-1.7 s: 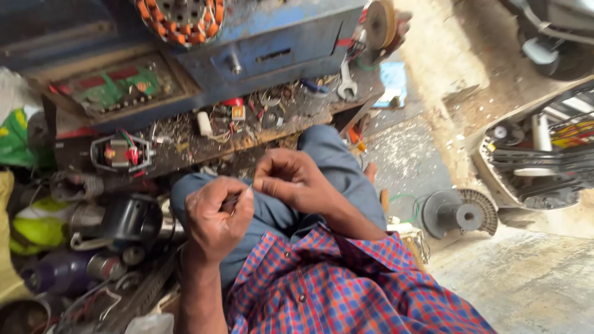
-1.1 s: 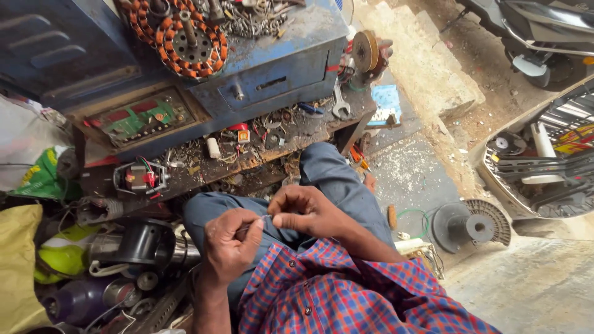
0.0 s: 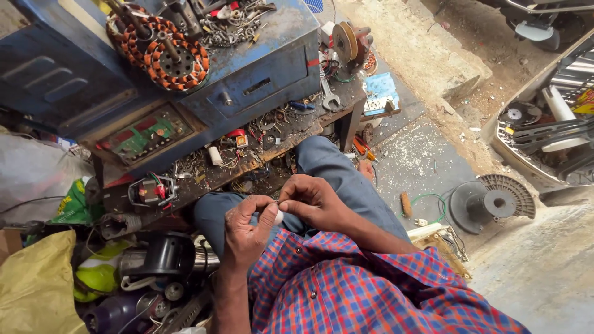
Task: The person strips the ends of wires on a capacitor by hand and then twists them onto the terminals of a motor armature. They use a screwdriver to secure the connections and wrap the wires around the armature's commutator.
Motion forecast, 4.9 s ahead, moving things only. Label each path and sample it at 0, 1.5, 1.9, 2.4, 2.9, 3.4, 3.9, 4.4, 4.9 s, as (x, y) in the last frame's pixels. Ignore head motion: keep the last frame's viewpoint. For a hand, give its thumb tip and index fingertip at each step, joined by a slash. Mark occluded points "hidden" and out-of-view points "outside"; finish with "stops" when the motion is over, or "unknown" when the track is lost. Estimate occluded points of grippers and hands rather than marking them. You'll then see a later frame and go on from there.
white cylindrical capacitor with wires: (278, 217) (282, 223) (277, 228) hidden hidden hidden (244, 248) hidden hidden
left hand: (275, 205)/(274, 205) (278, 217)/(280, 212) (277, 218)/(277, 215) (271, 225)/(270, 225) (264, 237)/(262, 235) (267, 243)/(263, 241) (277, 256)/(274, 252) (276, 243)/(276, 246) (273, 237)/(270, 236)
right hand: (283, 207)/(284, 205) (289, 215)/(287, 208) (287, 216)/(285, 208) (282, 229)/(280, 221) (271, 240)/(264, 235) (291, 236)/(290, 235) (302, 239)/(308, 242) (290, 239)/(282, 234) (295, 230)/(291, 228)

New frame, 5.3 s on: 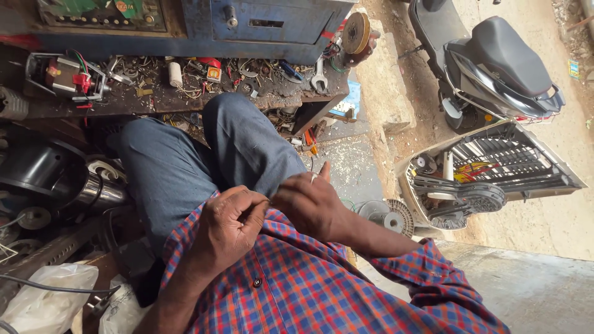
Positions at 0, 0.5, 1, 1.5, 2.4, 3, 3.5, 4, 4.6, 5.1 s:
white cylindrical capacitor with wires: hidden hidden (251, 215) (249, 224) (268, 211) (278, 204) (276, 200) (270, 203) (270, 203) (270, 196)
left hand: (265, 202)/(265, 204) (267, 206)/(271, 197) (264, 200)/(261, 198) (271, 205)/(268, 204) (281, 214)/(279, 211) (283, 202)/(281, 199) (281, 198)/(282, 194) (275, 187)/(279, 184) (266, 185)/(269, 183) (264, 182)/(267, 179)
right hand: (277, 205)/(279, 195) (281, 201)/(283, 201) (279, 204)/(277, 194) (281, 208)/(275, 196) (288, 205)/(289, 210) (290, 194)/(287, 198) (293, 189)/(289, 190) (289, 182)/(291, 181) (289, 168)/(287, 157) (463, 217)/(477, 225)

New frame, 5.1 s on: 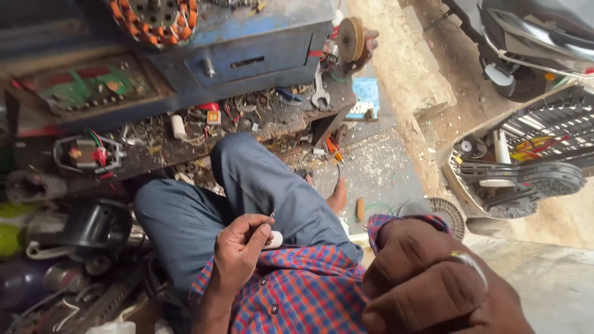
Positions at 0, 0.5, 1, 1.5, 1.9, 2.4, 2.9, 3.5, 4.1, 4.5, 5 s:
white cylindrical capacitor with wires: (273, 239) (282, 236) (291, 233) (289, 236) (278, 247) (290, 232) (295, 228) (287, 233) (296, 228) (289, 228) (302, 234)
left hand: (266, 227)/(270, 222) (271, 229)/(274, 223) (287, 236)/(289, 234) (295, 239)/(294, 234) (278, 231)/(279, 227) (257, 211)/(263, 200) (291, 235)/(286, 212) (294, 241)/(290, 223) (299, 220)/(294, 212) (301, 221)/(297, 216) (295, 222)/(293, 220)
right hand: (400, 333)/outside (268, 287)/(252, 270) (304, 228)/(306, 226) (302, 227)/(305, 229) (314, 209)/(309, 212) (306, 233)/(289, 226) (314, 219)/(290, 229) (310, 219)/(300, 211) (300, 232)/(300, 228) (298, 235)/(298, 229) (310, 225)/(311, 209)

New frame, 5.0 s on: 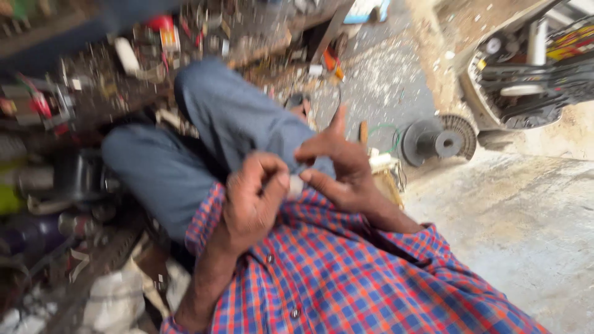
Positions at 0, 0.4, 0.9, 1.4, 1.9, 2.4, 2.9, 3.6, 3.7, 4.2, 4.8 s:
white cylindrical capacitor with wires: (293, 186) (294, 190) (298, 192) (296, 193) (287, 170) (280, 172) stops
left hand: (283, 173)/(282, 169) (293, 184)/(289, 178) (293, 187)/(295, 183) (294, 189)/(296, 180) (277, 170)/(279, 160) (263, 170)/(259, 164) (259, 173)/(256, 169) (256, 170)/(255, 166) (255, 170)/(254, 166) (254, 169)/(252, 165) (257, 174)/(252, 167)
right hand: (302, 175)/(302, 156) (300, 180)/(303, 177) (300, 183)/(305, 180) (304, 179)/(308, 176) (293, 171)/(269, 163) (290, 167)/(271, 168) (288, 168)/(271, 169) (286, 169)/(270, 167) (287, 169)/(269, 167) (289, 172)/(269, 167) (299, 164)/(277, 161)

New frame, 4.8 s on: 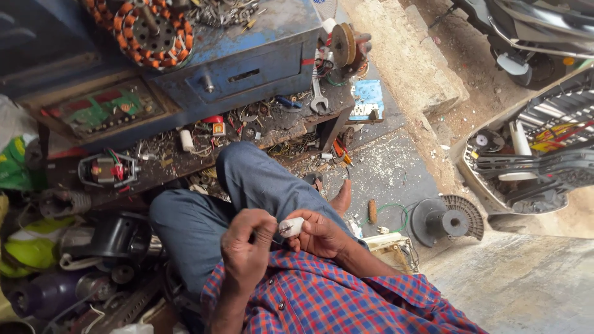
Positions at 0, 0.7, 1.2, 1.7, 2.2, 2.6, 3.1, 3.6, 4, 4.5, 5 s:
white cylindrical capacitor with wires: (291, 227) (276, 228) (297, 243) (275, 243) (286, 246) (288, 239) (289, 241) (287, 239) (298, 226) (293, 261) (294, 231)
left hand: (271, 221)/(268, 216) (272, 223)/(269, 220) (295, 258)/(292, 229) (289, 250)/(272, 228) (287, 249)/(280, 230) (280, 259)/(268, 230) (277, 258)/(271, 230) (276, 252)/(270, 230) (277, 228)/(274, 215) (285, 236)/(285, 235) (297, 233)/(290, 225)
right hand: (307, 222)/(289, 219) (306, 228)/(297, 211) (313, 212)/(307, 214) (310, 239)/(295, 221) (300, 261)/(287, 235) (307, 253)/(293, 226) (307, 260)/(295, 230) (323, 227)/(320, 218) (306, 230)/(307, 226) (306, 249)/(303, 249) (306, 225)/(305, 219)

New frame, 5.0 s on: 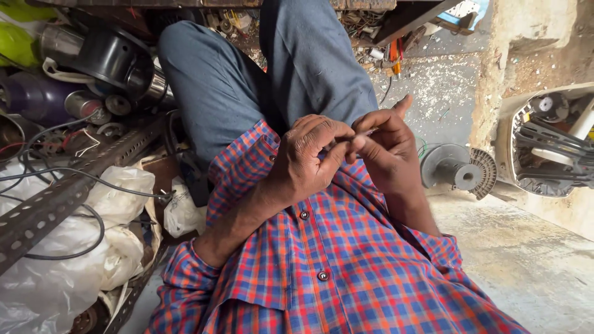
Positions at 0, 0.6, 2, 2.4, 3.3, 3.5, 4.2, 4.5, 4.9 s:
white cylindrical capacitor with wires: (345, 141) (320, 152) hidden (331, 140) (340, 141) (340, 144) (335, 137) (333, 142) (319, 161)
left hand: (350, 145)/(348, 133) (343, 148)/(339, 146) (343, 158)/(345, 164) (328, 147)/(326, 139) (335, 149)/(334, 148) (339, 149)/(338, 149) (333, 142)/(331, 144) (332, 147)/(333, 141) (331, 140)/(337, 140)
right hand: (361, 139)/(362, 131) (368, 136)/(372, 116) (362, 152)/(354, 144) (381, 138)/(374, 139) (373, 115)/(370, 110) (398, 103)/(399, 97) (349, 128)/(349, 127) (357, 130)/(359, 134) (354, 139)/(352, 130)

